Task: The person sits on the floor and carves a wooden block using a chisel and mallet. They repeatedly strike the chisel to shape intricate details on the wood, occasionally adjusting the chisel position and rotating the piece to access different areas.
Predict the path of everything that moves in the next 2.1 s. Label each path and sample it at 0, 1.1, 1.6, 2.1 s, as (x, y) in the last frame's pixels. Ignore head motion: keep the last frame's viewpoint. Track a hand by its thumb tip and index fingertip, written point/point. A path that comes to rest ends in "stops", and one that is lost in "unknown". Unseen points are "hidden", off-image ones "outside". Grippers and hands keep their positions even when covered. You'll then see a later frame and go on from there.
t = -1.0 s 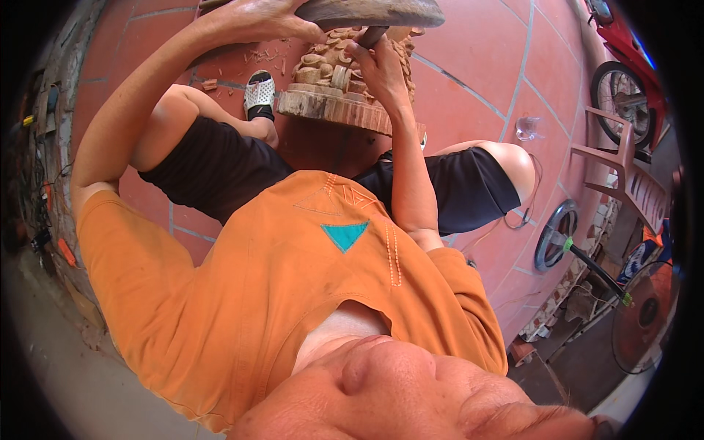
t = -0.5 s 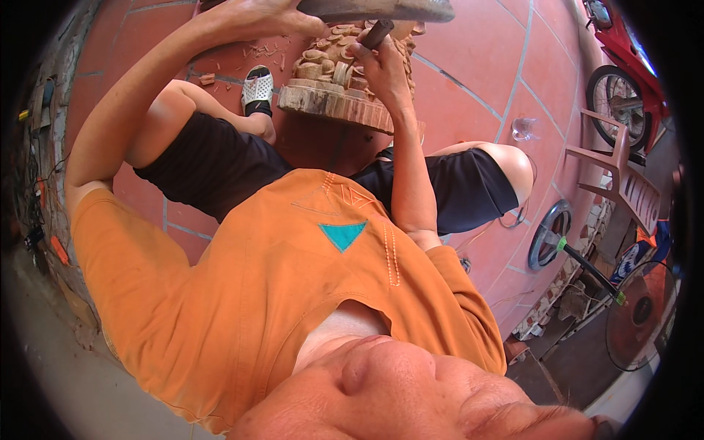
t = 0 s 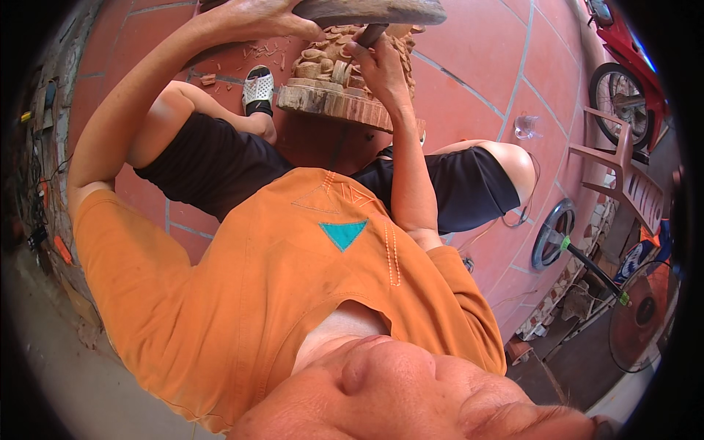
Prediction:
flat wooden mallet: (372, 11) (375, 17) (402, 11) (403, 11)
left hand: (315, 35)/outside (316, 41)/outside (330, 35)/outside (327, 35)/outside

